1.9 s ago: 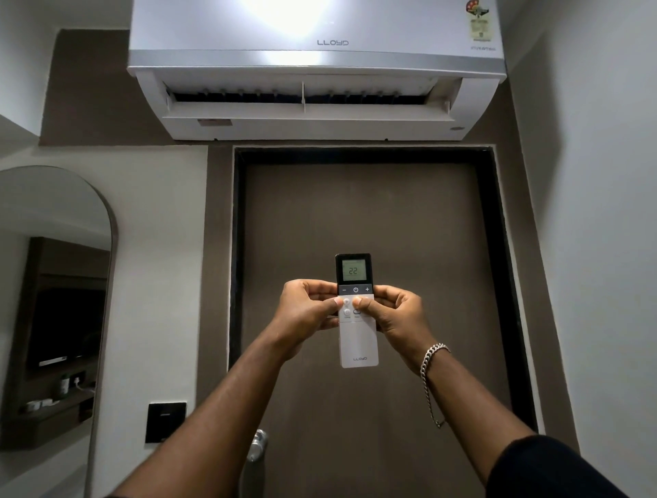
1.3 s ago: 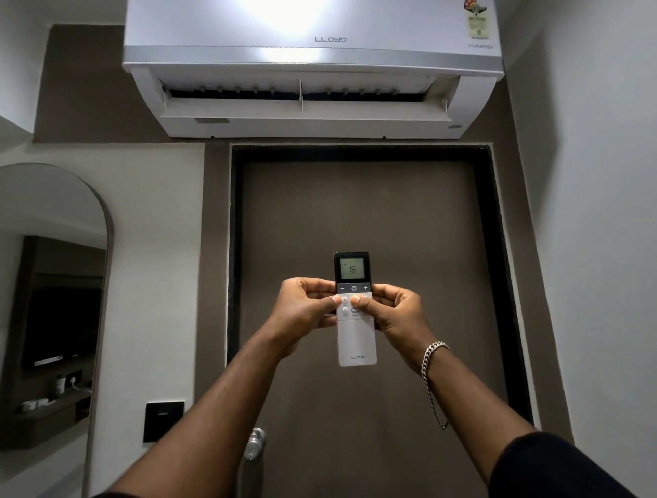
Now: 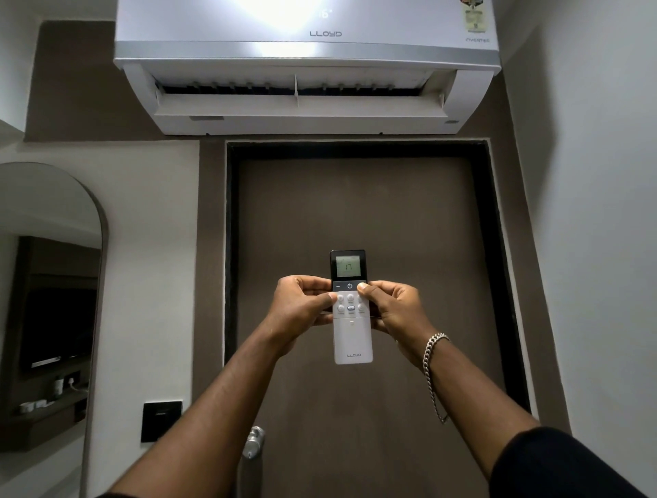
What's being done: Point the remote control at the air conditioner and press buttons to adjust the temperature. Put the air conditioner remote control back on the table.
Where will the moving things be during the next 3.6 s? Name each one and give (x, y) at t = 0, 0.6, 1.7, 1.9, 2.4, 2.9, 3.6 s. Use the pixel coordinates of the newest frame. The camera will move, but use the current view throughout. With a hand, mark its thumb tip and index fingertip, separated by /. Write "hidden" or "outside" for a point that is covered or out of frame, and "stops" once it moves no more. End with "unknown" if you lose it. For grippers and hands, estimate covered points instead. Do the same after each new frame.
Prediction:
white air conditioner remote with black display: (351, 306) (354, 306) (351, 306) (353, 309) (364, 343) outside hidden
left hand: (338, 294)/(336, 286) (341, 293)/(339, 286) (338, 293)/(334, 285) (339, 296)/(337, 289) (354, 339)/(353, 331) outside outside
right hand: (360, 286)/(356, 292) (362, 285)/(359, 294) (359, 285)/(357, 291) (361, 289)/(358, 295) (378, 333)/(373, 340) outside unknown

